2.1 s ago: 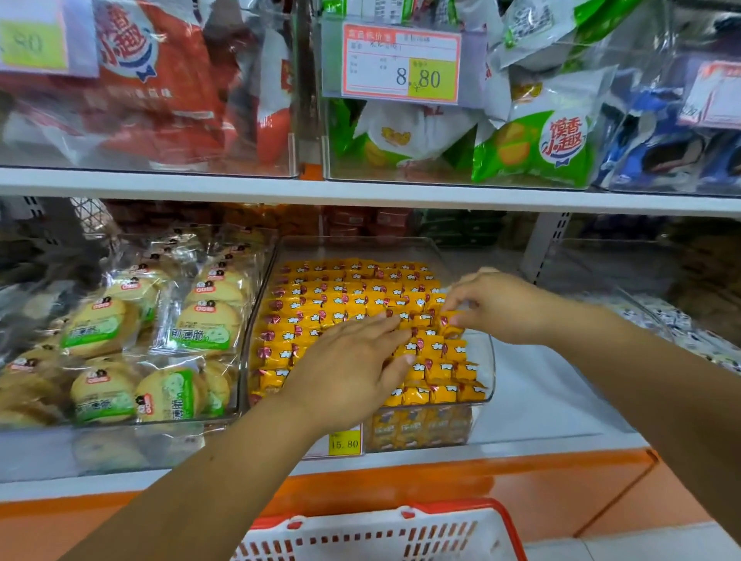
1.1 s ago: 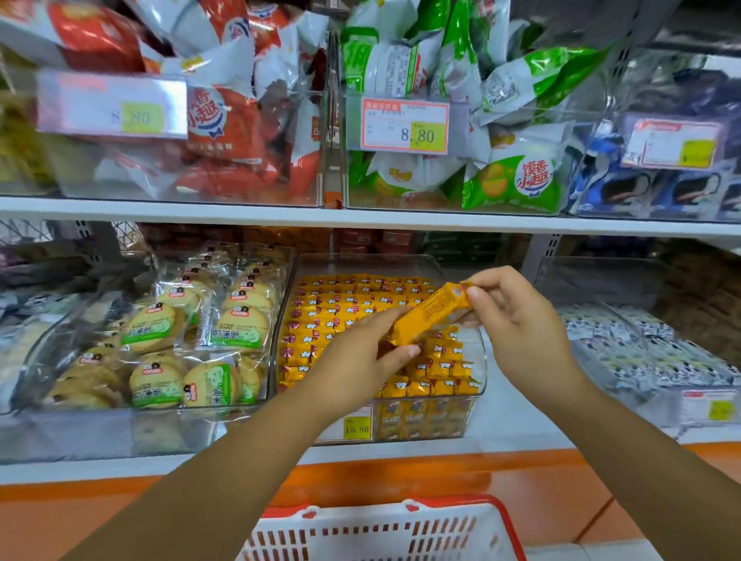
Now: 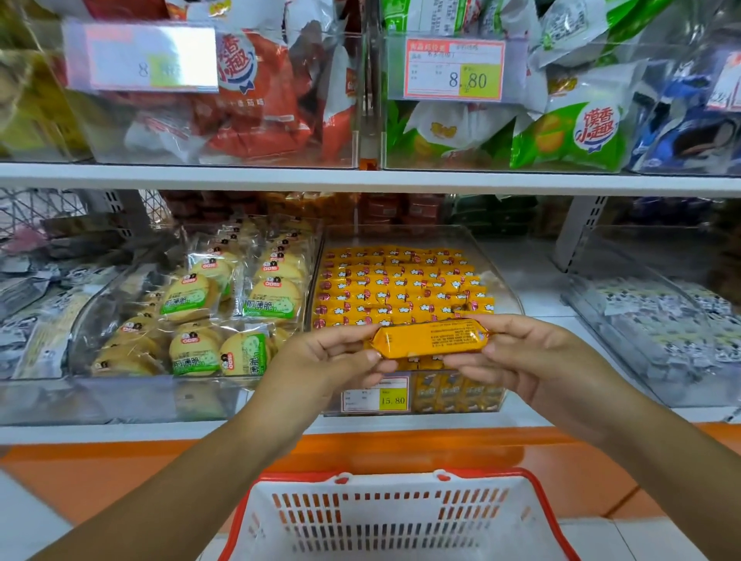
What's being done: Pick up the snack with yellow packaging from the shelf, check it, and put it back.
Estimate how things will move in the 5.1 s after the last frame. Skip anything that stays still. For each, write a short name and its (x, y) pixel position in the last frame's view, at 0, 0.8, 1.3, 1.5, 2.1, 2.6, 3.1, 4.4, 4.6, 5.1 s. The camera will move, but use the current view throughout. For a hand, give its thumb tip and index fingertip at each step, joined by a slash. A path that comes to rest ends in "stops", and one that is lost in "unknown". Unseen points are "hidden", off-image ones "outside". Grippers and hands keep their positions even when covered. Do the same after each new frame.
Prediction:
yellow snack packet: (428, 338) (421, 340) (423, 335) (426, 344) (425, 341) (423, 333) (487, 298) hidden hidden hidden
yellow snack packet: hidden hidden hidden hidden hidden hidden hidden (448, 287) (459, 292) (422, 351)
left hand: (373, 357)/(380, 324) (377, 356)/(376, 331) (365, 351)/(372, 321) (374, 351)/(370, 360) (371, 336)/(376, 326) (371, 336)/(375, 325) (417, 332)/(417, 299) (441, 331)/(422, 279) (433, 327)/(427, 282) (391, 367)/(379, 333)
right hand: (481, 348)/(458, 320) (470, 354)/(466, 328) (481, 348)/(462, 323) (481, 346)/(481, 348) (469, 353)/(461, 327) (471, 354)/(458, 319) (509, 297)/(519, 283) (462, 268)/(464, 275) (504, 281)/(505, 290) (461, 350)/(465, 340)

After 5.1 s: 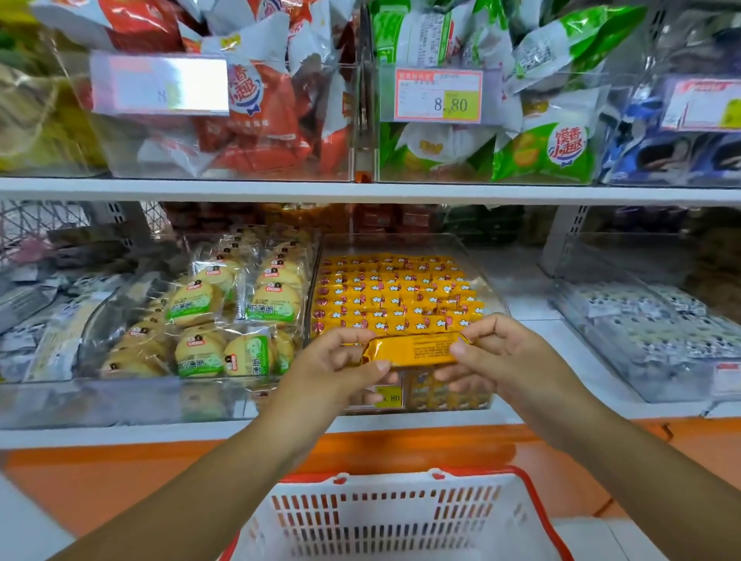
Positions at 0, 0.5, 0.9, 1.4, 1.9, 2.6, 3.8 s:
yellow snack packet: (415, 349) (412, 341) (404, 347) (408, 340) (410, 339) (408, 345) (433, 326)
left hand: (385, 364)/(374, 333) (361, 352)/(372, 324) (352, 340)/(359, 359) (364, 352)/(366, 330) (359, 352)/(364, 324) (356, 339)/(360, 334) (392, 344)/(388, 345)
right hand: (450, 347)/(454, 339) (457, 342)/(446, 333) (454, 341)/(466, 354) (450, 351)/(444, 331) (463, 347)/(444, 325) (456, 334)/(448, 332) (460, 319)/(458, 308)

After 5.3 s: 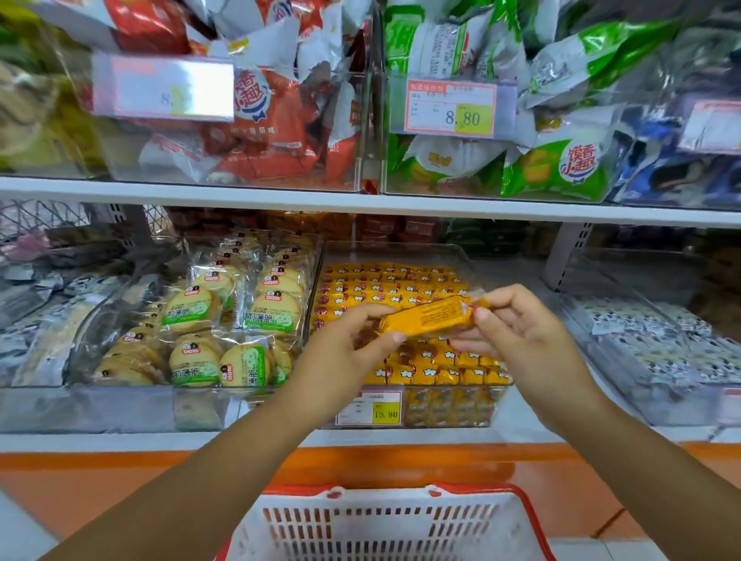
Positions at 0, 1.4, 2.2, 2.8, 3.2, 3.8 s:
yellow snack packet: (430, 317) (405, 361) (413, 359) (406, 364) (412, 363) (413, 369)
left hand: (400, 330)/(405, 311) (353, 352)/(356, 344) (358, 366)/(365, 359) (357, 355)/(365, 351) (364, 368)/(370, 351) (368, 370)/(367, 388)
right hand: (474, 309)/(470, 310) (453, 361)/(453, 360) (463, 367)/(452, 355) (456, 369)/(445, 355) (458, 365)/(447, 348) (456, 359)/(465, 369)

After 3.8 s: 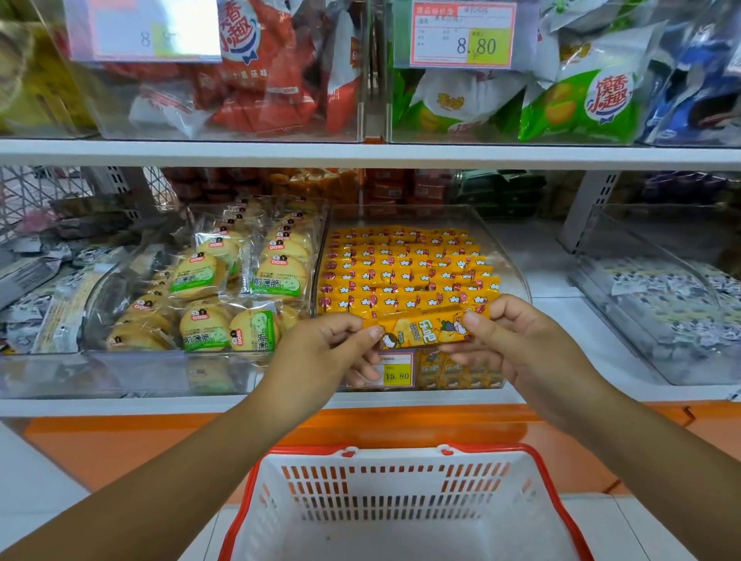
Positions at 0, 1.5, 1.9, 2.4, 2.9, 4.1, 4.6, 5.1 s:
yellow snack packet: hidden (403, 276) (428, 276) (432, 318) (424, 314) stops
left hand: (377, 330)/(377, 349) (414, 330)/(406, 291) (403, 296)/(403, 273) (385, 324)/(390, 300) (372, 331)/(380, 300) (368, 334)/(377, 303) (368, 318)/(362, 320) (374, 323)/(378, 302)
right hand: (468, 316)/(478, 328) (405, 250)/(404, 257) (484, 260)/(478, 268) (473, 317)/(463, 298) (473, 321)/(455, 299) (474, 322)/(453, 301) (473, 313)/(474, 315) (468, 322)/(460, 302)

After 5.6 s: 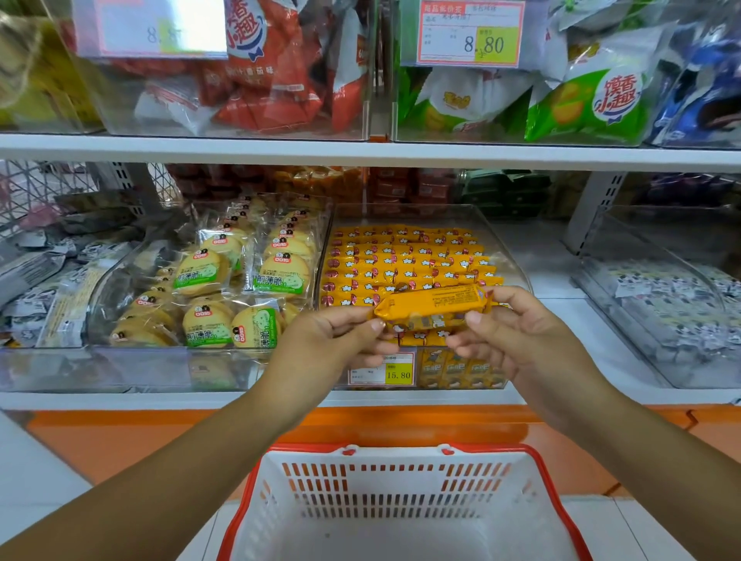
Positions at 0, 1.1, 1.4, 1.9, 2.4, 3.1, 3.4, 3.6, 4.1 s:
yellow snack packet: (431, 305) (414, 263) (408, 264) (407, 259) hidden hidden hidden hidden hidden
yellow snack packet: hidden hidden hidden hidden (391, 281) (415, 263) (413, 304) (415, 321) (416, 310)
left hand: (380, 325)/(387, 318) (389, 324)/(376, 290) (389, 323)/(378, 286) (410, 323)/(389, 278) (407, 326)/(386, 284) (396, 308)/(374, 257) (377, 315)/(369, 284) (380, 328)/(372, 302) (365, 334)/(372, 294)
right hand: (470, 316)/(468, 291) (416, 252)/(413, 239) (406, 250)/(401, 238) (400, 253)/(398, 237) (395, 280)/(393, 282) (457, 248)/(457, 252) (454, 297)/(461, 301) (457, 323)/(465, 311) (467, 323)/(451, 294)

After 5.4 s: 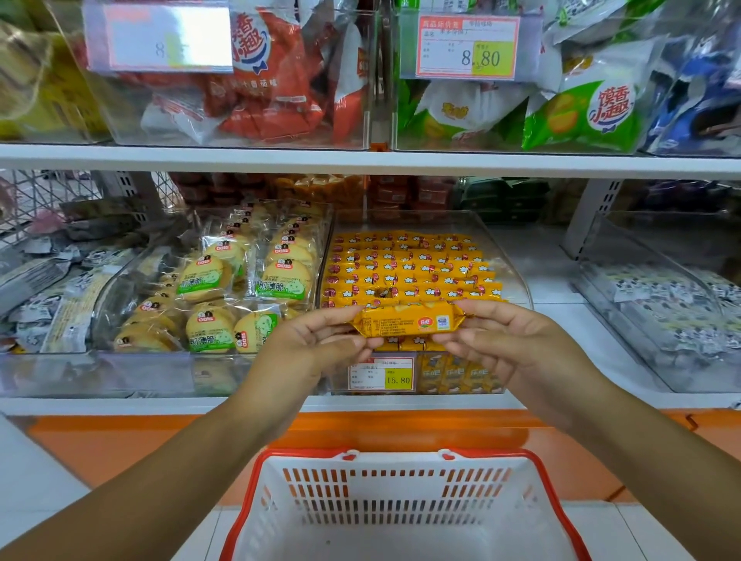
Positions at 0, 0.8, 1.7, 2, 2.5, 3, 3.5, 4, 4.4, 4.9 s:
yellow snack packet: (408, 319) (407, 326) (415, 325) (421, 285) (389, 281) hidden hidden hidden hidden hidden
yellow snack packet: hidden hidden hidden hidden hidden (360, 287) (378, 253) (417, 310) (415, 320) (415, 325)
left hand: (360, 339)/(362, 306) (357, 321)/(365, 309) (359, 329)/(364, 339) (349, 312)/(345, 290) (326, 310)/(326, 288) (349, 309)/(352, 299) (355, 310)/(344, 265) (389, 326)/(380, 294) (364, 324)/(378, 306) (366, 322)/(361, 336)
right hand: (464, 334)/(450, 304) (451, 333)/(444, 311) (461, 316)/(454, 319) (442, 268)/(442, 257) (381, 281)/(376, 270) (360, 289)/(364, 293) (401, 228)/(401, 232) (462, 308)/(460, 297) (465, 317)/(451, 304) (468, 314)/(473, 324)

